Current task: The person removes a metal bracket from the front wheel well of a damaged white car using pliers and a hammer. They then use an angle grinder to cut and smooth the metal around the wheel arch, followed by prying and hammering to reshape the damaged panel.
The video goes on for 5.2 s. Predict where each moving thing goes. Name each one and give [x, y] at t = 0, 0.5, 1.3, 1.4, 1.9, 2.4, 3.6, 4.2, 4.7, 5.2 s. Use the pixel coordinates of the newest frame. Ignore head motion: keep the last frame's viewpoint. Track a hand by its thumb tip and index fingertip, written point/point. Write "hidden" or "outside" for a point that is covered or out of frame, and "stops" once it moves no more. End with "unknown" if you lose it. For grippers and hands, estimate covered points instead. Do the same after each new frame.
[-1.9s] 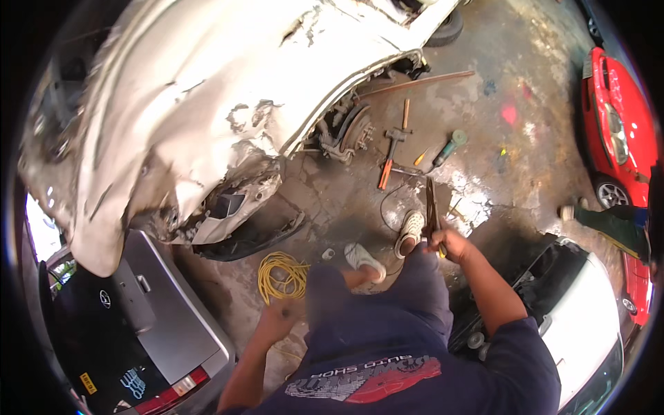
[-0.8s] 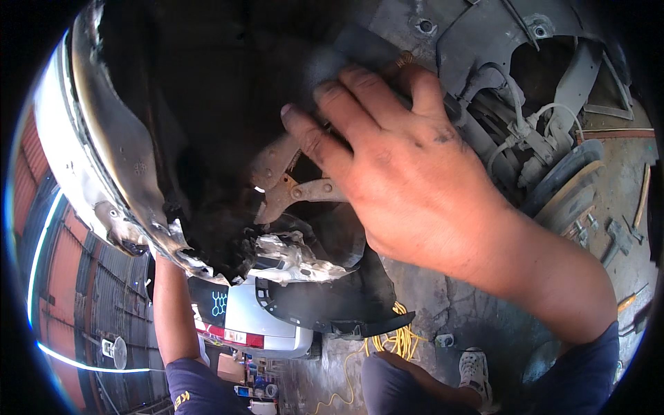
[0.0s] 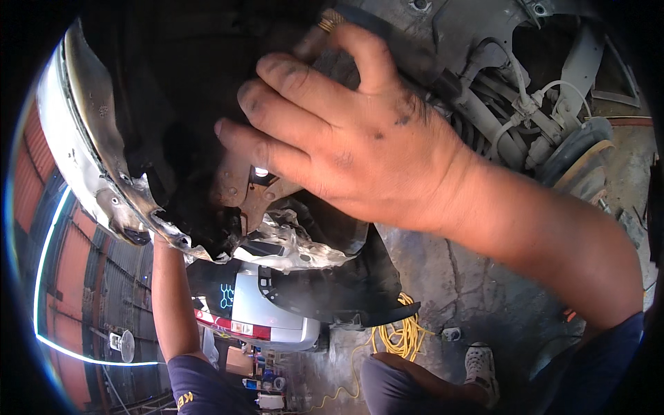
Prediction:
rusty locking pliers: [268, 174] [269, 194] [320, 207] [338, 207] [425, 311] [454, 313] [238, 238] [291, 200] [352, 190] [388, 161]
right hand: [277, 154]/[241, 127] [284, 163]/[272, 147] [359, 195]/[335, 163] [377, 214]/[353, 166] [413, 336]/[413, 342] [445, 352]/[442, 320] [285, 193]/[251, 149] [324, 202]/[281, 146] [444, 191]/[392, 55] [488, 144]/[501, 112]

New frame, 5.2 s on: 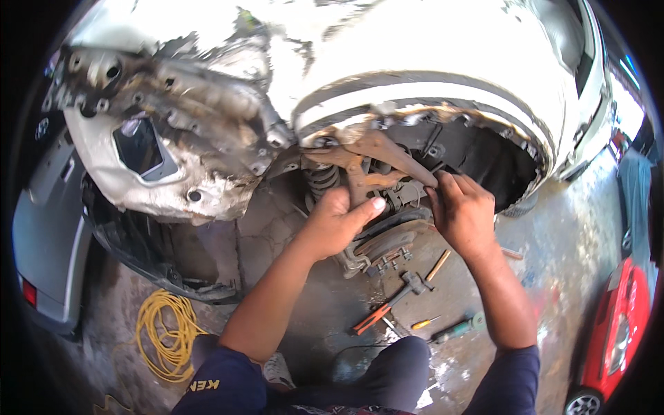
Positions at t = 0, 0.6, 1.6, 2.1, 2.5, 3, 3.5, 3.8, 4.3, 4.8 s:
rusty locking pliers: [368, 168] [399, 161] [402, 161] [379, 162] [391, 163] [387, 161] [402, 157] [384, 156] [401, 148] [400, 137]
left hand: [381, 201]/[390, 186] [408, 194]/[412, 198] [403, 198]/[409, 198] [396, 201]/[407, 169] [396, 195]/[428, 146] [402, 193]/[436, 149] [405, 191]/[437, 136] [399, 190]/[421, 137] [423, 174]/[435, 135] [428, 145]/[429, 107]
right hand: [430, 190]/[439, 184] [440, 171]/[448, 156] [448, 180]/[463, 186] [388, 247]/[457, 153] [371, 230]/[464, 150] [425, 219]/[499, 150] [466, 186]/[480, 189] [392, 238]/[461, 158] [399, 205]/[451, 131] [401, 167]/[432, 111]

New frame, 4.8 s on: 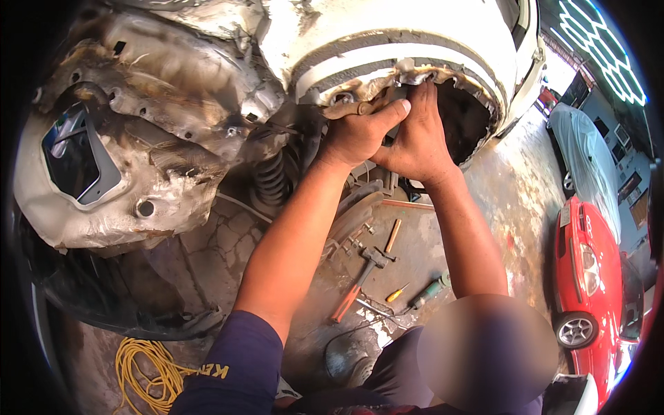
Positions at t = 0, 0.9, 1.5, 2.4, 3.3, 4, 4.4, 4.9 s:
rusty locking pliers: [371, 106] [350, 110] [332, 141] [332, 141] [351, 133] [329, 149] [302, 196] [282, 207]
left hand: [405, 110]/[400, 75] [400, 137]/[403, 91] [370, 185]/[383, 144] [361, 175]/[378, 122] [367, 155]/[376, 109] [369, 181]/[377, 143] [340, 230]/[350, 196] [308, 239]/[325, 211]
right hand: [372, 137]/[403, 79] [369, 165]/[420, 100] [327, 212]/[395, 154] [384, 196]/[396, 187] [328, 234]/[403, 141] [325, 232]/[384, 169] [265, 302]/[351, 232] [221, 311]/[325, 261]

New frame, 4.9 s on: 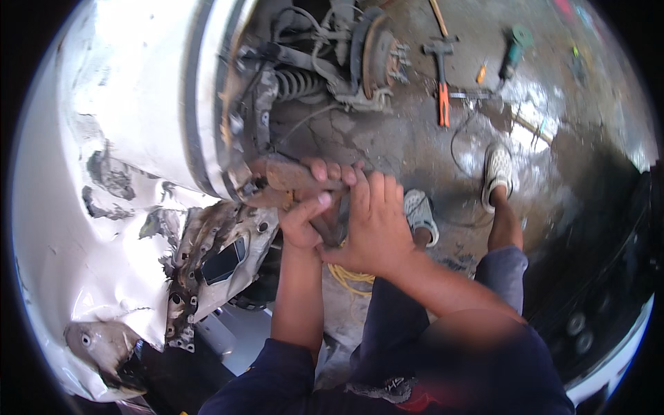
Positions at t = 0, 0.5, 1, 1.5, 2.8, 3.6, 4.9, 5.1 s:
rusty locking pliers: [303, 187] [302, 198] [312, 200] [294, 204] [322, 172] [340, 159] [420, 211] [415, 215]
left hand: [324, 204]/[321, 174] [317, 226]/[328, 190] [315, 215]/[309, 172] [297, 223]/[299, 176] [360, 235]/[376, 160] [388, 206]/[378, 114] [379, 192]/[377, 194] [370, 187]/[369, 192]
right hand: [328, 246]/[357, 174] [301, 261]/[363, 202] [351, 246]/[359, 202] [333, 244]/[318, 246] [356, 177]/[352, 188] [370, 158]/[366, 91] [482, 222]/[491, 208] [478, 235]/[488, 220]

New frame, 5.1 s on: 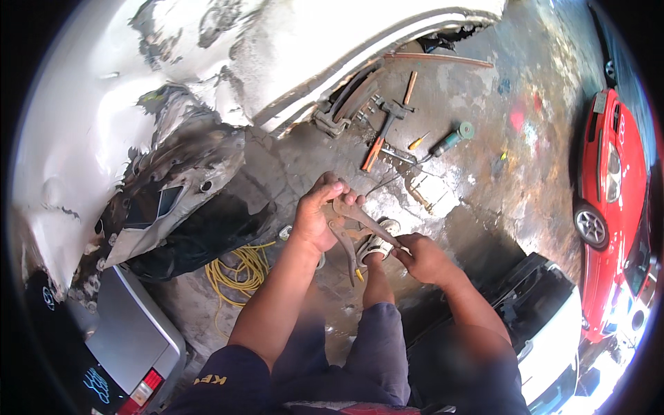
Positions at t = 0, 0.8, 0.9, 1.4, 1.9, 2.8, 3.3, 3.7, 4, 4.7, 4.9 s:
rusty locking pliers: [353, 223] [336, 175] [329, 178] [322, 156] [317, 145] [307, 164] [318, 141] [325, 121] [321, 117] [277, 164] [276, 163]
left hand: [337, 185]/[330, 190] [327, 205]/[336, 141] [331, 219]/[340, 148] [328, 185]/[339, 123] [340, 155]/[347, 127] [330, 182]/[341, 168] [343, 161]/[353, 137] [358, 135]/[362, 102] [356, 115]/[362, 100] [317, 171]/[315, 178] [314, 169]/[308, 180]
right hand: [393, 254]/[402, 245] [361, 215]/[354, 211] [362, 206]/[351, 200] [344, 180]/[342, 157] [331, 214]/[383, 146] [296, 226]/[364, 184] [329, 192]/[378, 144] [363, 147]/[382, 112] [361, 128]/[377, 106] [296, 209]/[317, 188] [295, 220]/[312, 194]

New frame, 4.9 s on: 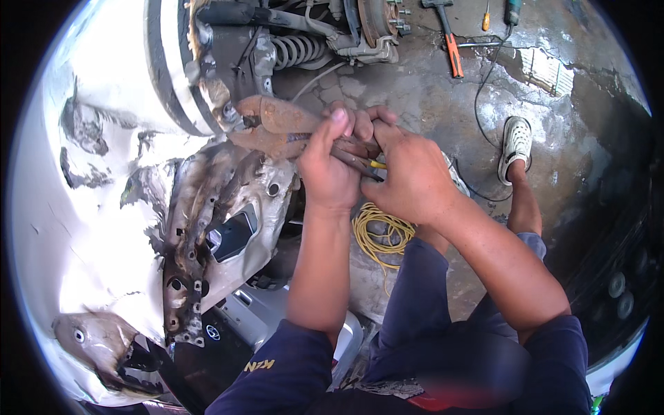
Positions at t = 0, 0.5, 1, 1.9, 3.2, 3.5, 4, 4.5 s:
rusty locking pliers: [301, 135] [299, 182] [335, 141] [425, 170] [577, 219] [599, 198] [565, 144] [516, 69]
left hand: [338, 115]/[345, 130] [333, 185]/[340, 191] [367, 147]/[373, 144] [431, 217]/[415, 176] [442, 298]/[433, 282] [433, 322]/[431, 314] [452, 302]/[447, 295] [490, 188]/[483, 182]
right hand: [373, 178]/[378, 139] [317, 245]/[339, 207] [368, 196]/[362, 174] [448, 216]/[423, 186] [571, 236]/[581, 215] [596, 215]/[603, 196] [569, 168]/[573, 147] [522, 79]/[520, 66]

